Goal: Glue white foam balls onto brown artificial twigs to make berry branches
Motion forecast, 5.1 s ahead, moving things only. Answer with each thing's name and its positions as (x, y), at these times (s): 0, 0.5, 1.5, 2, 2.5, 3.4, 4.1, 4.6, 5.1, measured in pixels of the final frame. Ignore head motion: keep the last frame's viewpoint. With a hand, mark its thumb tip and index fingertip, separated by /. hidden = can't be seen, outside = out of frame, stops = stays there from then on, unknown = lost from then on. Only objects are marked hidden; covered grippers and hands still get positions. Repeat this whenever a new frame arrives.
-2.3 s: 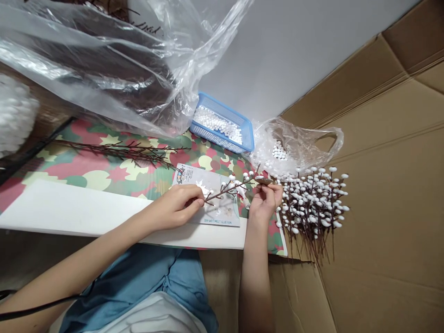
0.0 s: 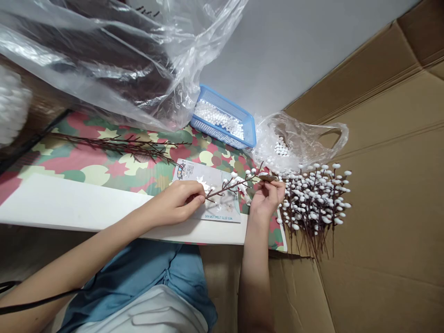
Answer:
brown twig with white berries: (229, 188) (229, 188) (229, 188) (229, 186) (229, 187) (230, 186) (217, 171) (232, 163) (263, 136)
small brown cardboard glue applicator: (268, 179) (268, 178) (267, 178) (266, 179) (266, 178) (262, 178) (226, 206) stops
left hand: (202, 196)/(201, 206) (203, 196)/(201, 206) (204, 195)/(201, 205) (203, 195)/(200, 205) (203, 196)/(200, 206) (204, 196)/(201, 205) (203, 186)/(201, 192) (219, 197)/(219, 196) (250, 172)/(244, 174)
right hand: (267, 184)/(272, 185) (267, 185)/(273, 185) (265, 184)/(271, 184) (265, 184)/(271, 185) (265, 184)/(271, 185) (263, 182)/(268, 184) (236, 207)/(238, 207) (203, 215)/(198, 217) (220, 194)/(214, 198)

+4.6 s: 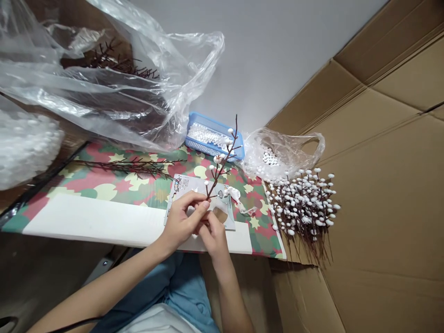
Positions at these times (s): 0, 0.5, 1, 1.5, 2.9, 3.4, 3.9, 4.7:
brown twig with white berries: (219, 173) (237, 149) (261, 10) (253, 67) (246, 34) (244, 20) (253, 40) (262, 42)
white foam berry with brown star tip: hidden hidden hidden hidden hidden hidden (273, 107) (247, 110)
left hand: (208, 202)/(209, 202) (228, 178)/(225, 180) (227, 89)/(226, 95) (227, 104)/(225, 109) (216, 79)/(217, 87) (215, 72)/(217, 80) (240, 89)/(232, 101) (250, 93)/(240, 104)
right hand: (196, 220)/(192, 223) (208, 199)/(203, 203) (234, 138)/(235, 142) (227, 139)/(229, 142) unknown

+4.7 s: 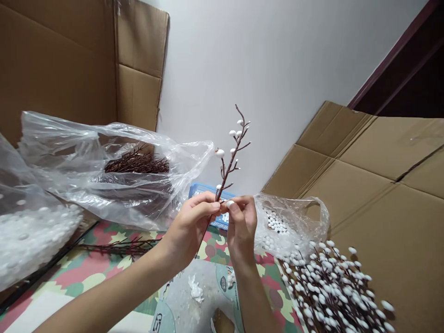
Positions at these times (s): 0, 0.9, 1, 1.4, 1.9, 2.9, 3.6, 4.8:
brown twig with white berries: (226, 175) (213, 174) (217, 171) (245, 181) (244, 185) (246, 185) (224, 164) (202, 179)
white foam berry with brown star tip: (230, 203) (217, 205) (219, 207) (240, 216) (236, 214) (233, 214) (226, 191) (202, 207)
left hand: (223, 205)/(219, 209) (209, 198)/(208, 196) (212, 200)/(208, 201) (221, 212)/(216, 219) (219, 210)/(217, 218) (222, 211)/(218, 220) (219, 194)/(220, 197) (202, 186)/(200, 191)
right hand: (229, 202)/(231, 205) (219, 208)/(217, 203) (219, 209)/(222, 203) (239, 213)/(242, 214) (234, 212)/(238, 213) (233, 213)/(237, 214) (207, 220)/(204, 221) (198, 220)/(198, 225)

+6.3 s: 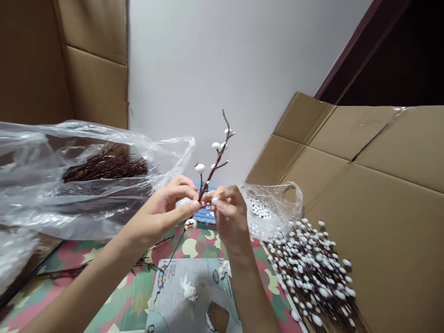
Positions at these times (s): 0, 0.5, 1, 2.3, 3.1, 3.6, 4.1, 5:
brown twig with white berries: (201, 196) (206, 204) (206, 208) (211, 204) (205, 206) (204, 209) (204, 211) (210, 207)
white foam berry with brown star tip: (191, 224) (195, 235) (194, 241) (202, 234) (206, 236) (198, 239) (198, 242) (208, 237)
small white foam ball: (215, 201) (218, 210) (217, 214) (219, 208) (216, 208) (213, 213) (212, 216) (219, 214)
left hand: (205, 201)/(199, 212) (208, 209)/(204, 221) (204, 213)/(202, 222) (209, 206)/(207, 216) (207, 212)/(205, 221) (202, 215)/(197, 227) (202, 218)/(198, 229) (206, 210)/(204, 203)
right hand: (215, 204)/(218, 205) (216, 213)/(222, 214) (217, 215)/(223, 218) (218, 211)/(223, 222) (216, 208)/(219, 214) (213, 211)/(216, 222) (213, 215)/(218, 225) (221, 214)/(221, 218)

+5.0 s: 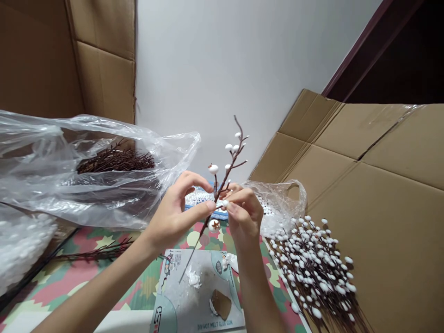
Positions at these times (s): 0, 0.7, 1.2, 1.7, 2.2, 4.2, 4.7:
brown twig with white berries: (216, 198) (197, 210) (176, 198) (167, 191) (198, 214) (182, 204) (195, 213)
white foam berry with brown star tip: (214, 226) (210, 244) (184, 228) (177, 219) (207, 240) (190, 223) (201, 232)
small white foam ball: (225, 204) (206, 213) (185, 198) (177, 192) (205, 213) hidden hidden
small white foam ball: hidden hidden hidden hidden (222, 201) (201, 189) (212, 202)
left hand: (213, 201)/(211, 195) (205, 198)/(196, 202) (188, 184)/(176, 187) (180, 176)/(169, 182) (212, 199)/(202, 206) (197, 186)/(186, 192) (207, 199)/(202, 205)
right hand: (227, 204)/(227, 208) (205, 212)/(208, 216) (210, 195)/(210, 198) (198, 191)/(201, 190) (220, 206)/(224, 206) unknown

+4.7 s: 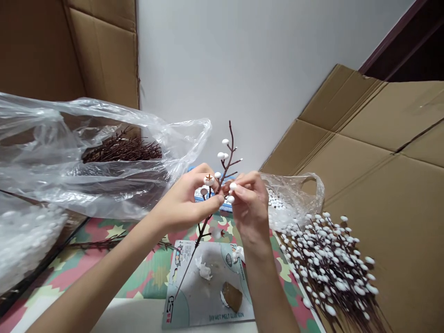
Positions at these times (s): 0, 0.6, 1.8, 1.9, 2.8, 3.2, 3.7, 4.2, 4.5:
brown twig with white berries: (210, 211) (208, 213) (206, 208) (206, 208) (196, 195) (190, 200) (195, 207) (199, 211) (199, 214)
white foam berry with brown star tip: (218, 233) (216, 234) (216, 224) (217, 224) (205, 225) (197, 230) (193, 240) (198, 242) (198, 241)
small white foam ball: (230, 199) (229, 200) (227, 190) (227, 191) (208, 196) (205, 199) (209, 213) hidden hidden
small white foam ball: (233, 186) (231, 190) (224, 184) (224, 184) (203, 191) (200, 194) (205, 206) hidden hidden
left hand: (224, 195)/(218, 203) (224, 195)/(217, 204) (220, 187)/(214, 193) (221, 187)/(214, 193) (203, 171)/(200, 178) (202, 172)/(200, 178) (216, 186)/(213, 190) (220, 192)/(217, 196) (221, 193)/(220, 198)
right hand: (234, 186)/(236, 190) (232, 190)/(235, 194) (233, 187)/(234, 185) (232, 189)/(233, 186) (223, 183)/(222, 182) (204, 189)/(207, 187) (229, 183)/(229, 183) (229, 192)/(232, 194) (230, 190)/(234, 198)

